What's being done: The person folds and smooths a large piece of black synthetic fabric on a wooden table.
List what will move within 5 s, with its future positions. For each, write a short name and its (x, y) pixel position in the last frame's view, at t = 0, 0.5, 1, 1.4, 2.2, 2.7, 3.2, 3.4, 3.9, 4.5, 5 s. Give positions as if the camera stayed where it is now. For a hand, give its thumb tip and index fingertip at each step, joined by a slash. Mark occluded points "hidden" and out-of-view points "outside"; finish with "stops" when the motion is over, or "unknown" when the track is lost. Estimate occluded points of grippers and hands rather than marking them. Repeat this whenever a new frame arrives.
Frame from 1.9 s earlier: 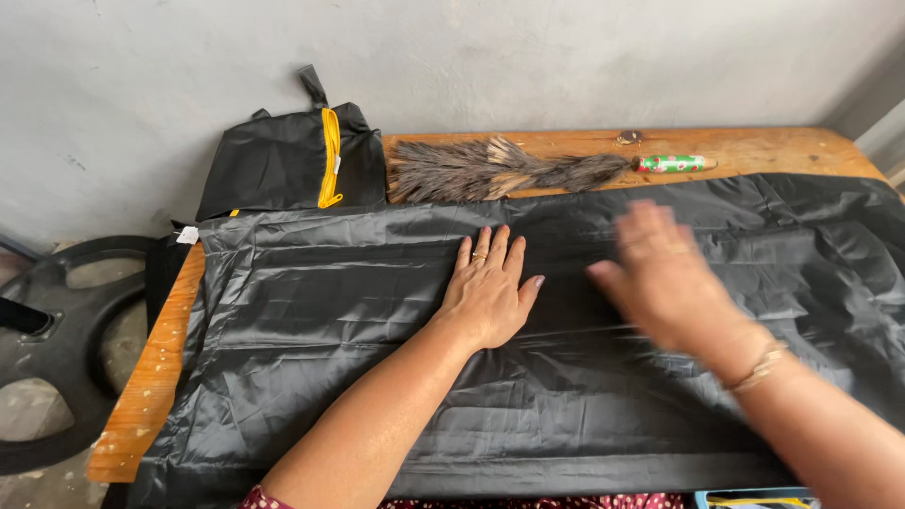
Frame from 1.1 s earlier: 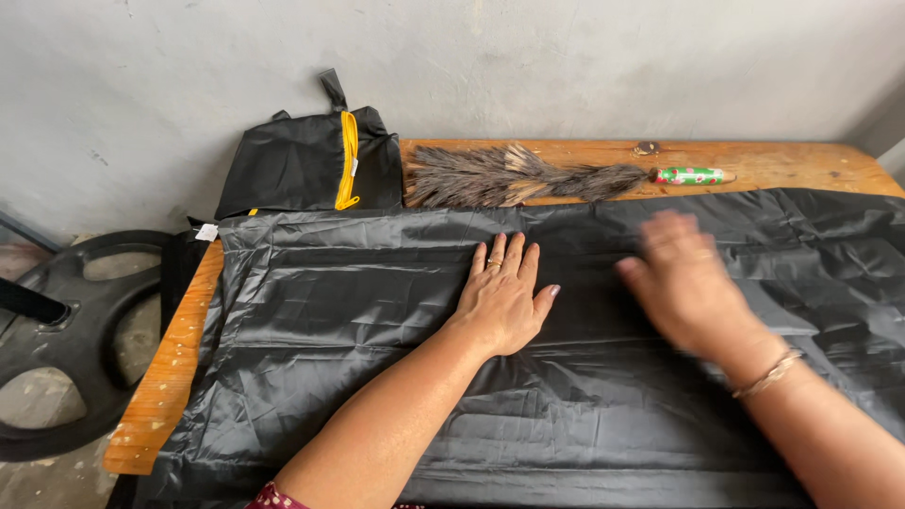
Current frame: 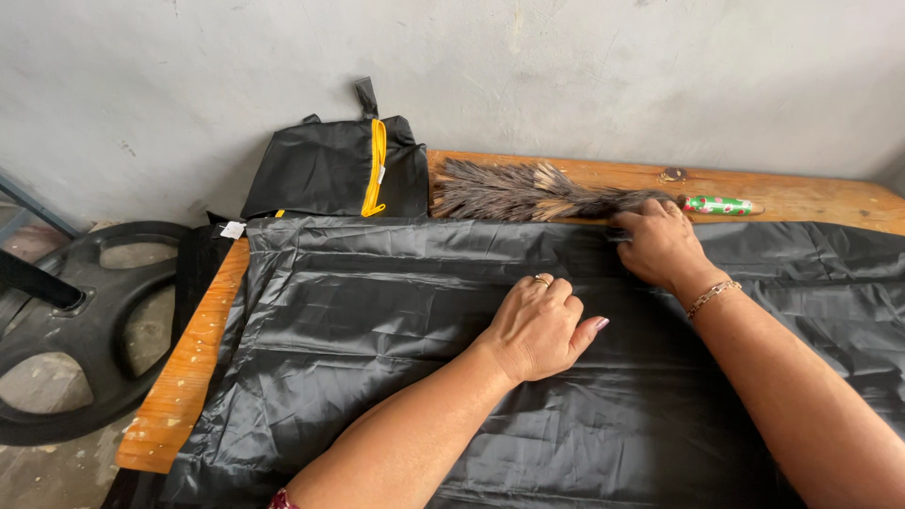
large black synthetic fabric: (573, 370) (573, 376) (574, 396) (579, 409) (585, 407) stops
left hand: (600, 325)/(565, 321) (606, 330)/(563, 321) (596, 328)/(561, 338) (577, 344)/(549, 356) (566, 354)/(540, 311) (512, 384)/(514, 376) (591, 341)/(583, 283) (591, 346)/(580, 288) (595, 353)/(605, 301) (586, 355)/(584, 303) (586, 357)/(581, 301)
right hand: (620, 245)/(615, 226) (642, 239)/(637, 225) (675, 319)/(685, 326) (661, 370)/(677, 386) (657, 387)/(670, 397) (657, 397)/(665, 389) (645, 400)/(669, 405) (640, 382)/(675, 405) (582, 330)/(604, 263) (723, 337)/(757, 293) (569, 364)/(588, 298)

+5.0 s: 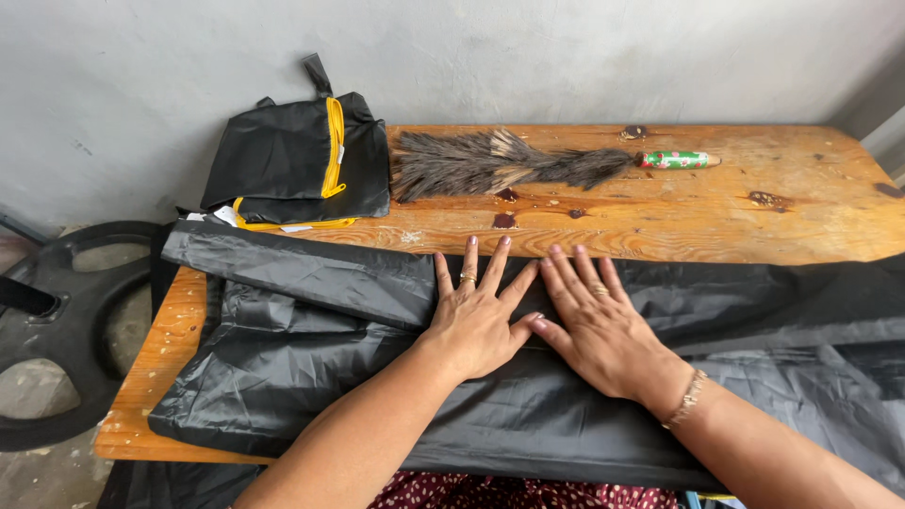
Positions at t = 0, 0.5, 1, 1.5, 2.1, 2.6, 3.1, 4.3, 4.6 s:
large black synthetic fabric: (544, 368) (562, 363) (569, 345) (563, 346) (568, 309) (567, 309) (569, 316) (569, 323) (567, 326)
left hand: (539, 317)/(535, 265) (539, 316)/(534, 260) (542, 314)/(535, 258) (539, 316)/(534, 257) (494, 290)/(500, 240) (416, 260)/(429, 250) (423, 294)/(386, 227) (329, 297)/(344, 293) (360, 327)/(353, 300)
right hand: (527, 326)/(544, 261) (610, 332)/(625, 262) (613, 338)/(627, 263) (597, 373)/(600, 285) (620, 307)/(618, 232) (623, 310)/(629, 232) (621, 313)/(624, 234) (675, 302)/(637, 244) (665, 307)/(634, 246)

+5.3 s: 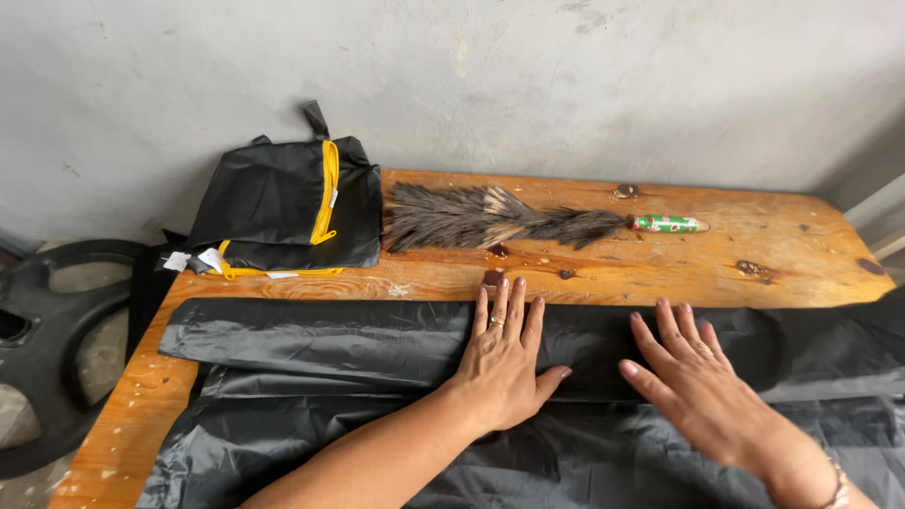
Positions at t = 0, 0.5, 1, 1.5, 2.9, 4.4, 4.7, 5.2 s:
large black synthetic fabric: (544, 410) (539, 415) (534, 418) (461, 426) (374, 427) (447, 430) (554, 394) (551, 402)
left hand: (567, 369)/(540, 296) (568, 373)/(540, 297) (554, 380)/(531, 304) (518, 358)/(503, 296) (499, 374)/(501, 314) (538, 364)/(526, 299) (508, 349)/(497, 290) (511, 367)/(497, 306)
right hand: (631, 373)/(634, 317) (629, 372)/(644, 310) (587, 405)/(583, 338) (524, 398)/(545, 332) (593, 382)/(608, 317) (530, 409)/(544, 337) (659, 401)/(676, 333) (552, 384)/(559, 312)

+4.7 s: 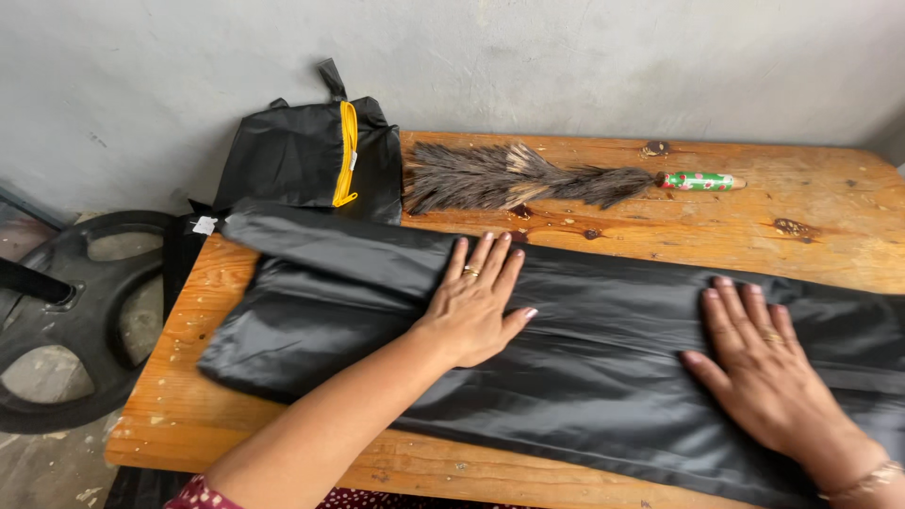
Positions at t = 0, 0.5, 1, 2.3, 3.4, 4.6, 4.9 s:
large black synthetic fabric: (580, 353) (577, 360) (579, 360) (627, 369) (583, 363) (580, 347) (576, 351)
left hand: (534, 309)/(522, 250) (538, 325)/(523, 265) (517, 304)/(482, 260) (546, 280)/(487, 227) (542, 315)/(535, 260) (559, 330)/(557, 284) (561, 324)/(535, 321)
right hand: (688, 361)/(708, 293) (579, 342)/(587, 271) (578, 351)/(585, 280) (641, 346)/(651, 283) (701, 336)/(724, 280) (618, 248)/(605, 231) (642, 331)/(626, 300)

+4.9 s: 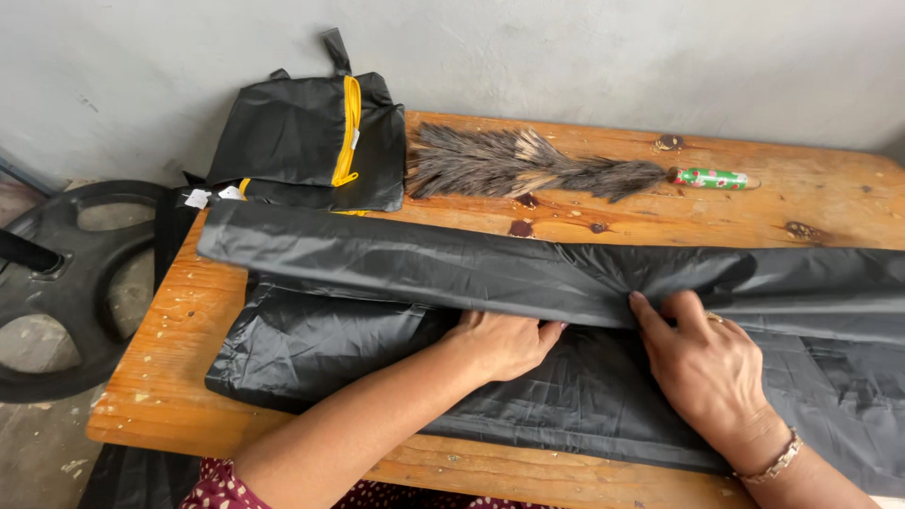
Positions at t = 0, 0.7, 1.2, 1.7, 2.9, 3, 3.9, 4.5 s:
large black synthetic fabric: (580, 346) (578, 349) (576, 351) (569, 351) (562, 352) (561, 350) (560, 352) (568, 351)
left hand: (566, 319)/(538, 313) (522, 344)/(501, 313) (571, 302)/(573, 246) (565, 305)/(564, 249) (519, 329)/(544, 336) (521, 327)/(546, 333) (549, 339)/(576, 333) (584, 384)/(580, 328)
right hand: (649, 329)/(635, 297) (625, 328)/(615, 301) (597, 347)/(617, 303) (613, 331)/(635, 267) (686, 341)/(679, 315) (680, 345)/(675, 327) (681, 311)/(667, 257) (608, 297)/(603, 243)

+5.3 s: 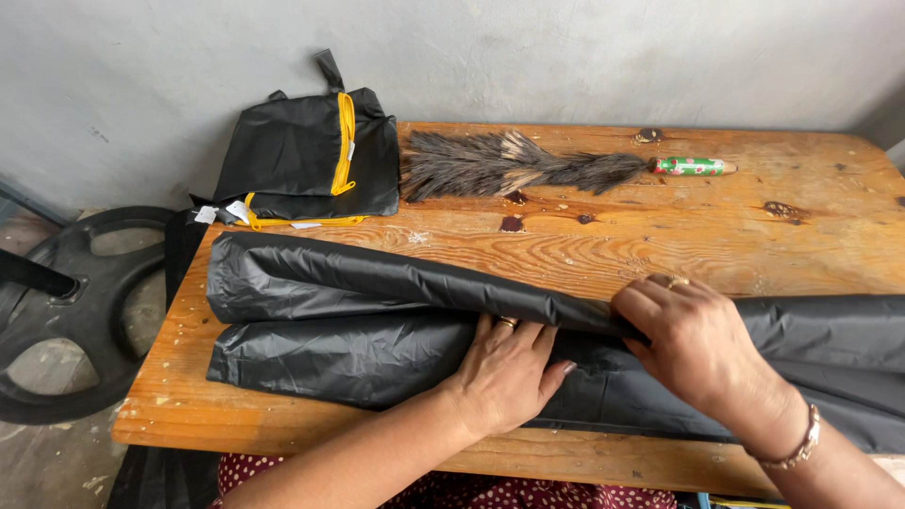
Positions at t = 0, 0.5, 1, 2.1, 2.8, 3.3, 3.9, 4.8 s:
large black synthetic fabric: (566, 346) (563, 352) (563, 348) (559, 345) (546, 308) (556, 291) (555, 285) (532, 288)
left hand: (571, 366)/(551, 326) (524, 371)/(513, 360) (497, 371)/(457, 379) (447, 354)/(430, 367) (499, 362)/(526, 270) (516, 338)/(521, 246) (476, 283)/(512, 255) (541, 332)/(489, 284)
right hand: (629, 334)/(634, 322) (622, 375)/(608, 349) (633, 387)/(604, 332) (608, 387)/(577, 336) (573, 327)/(544, 289) (551, 346)/(573, 329) (527, 365)/(538, 321) (560, 325)/(573, 295)

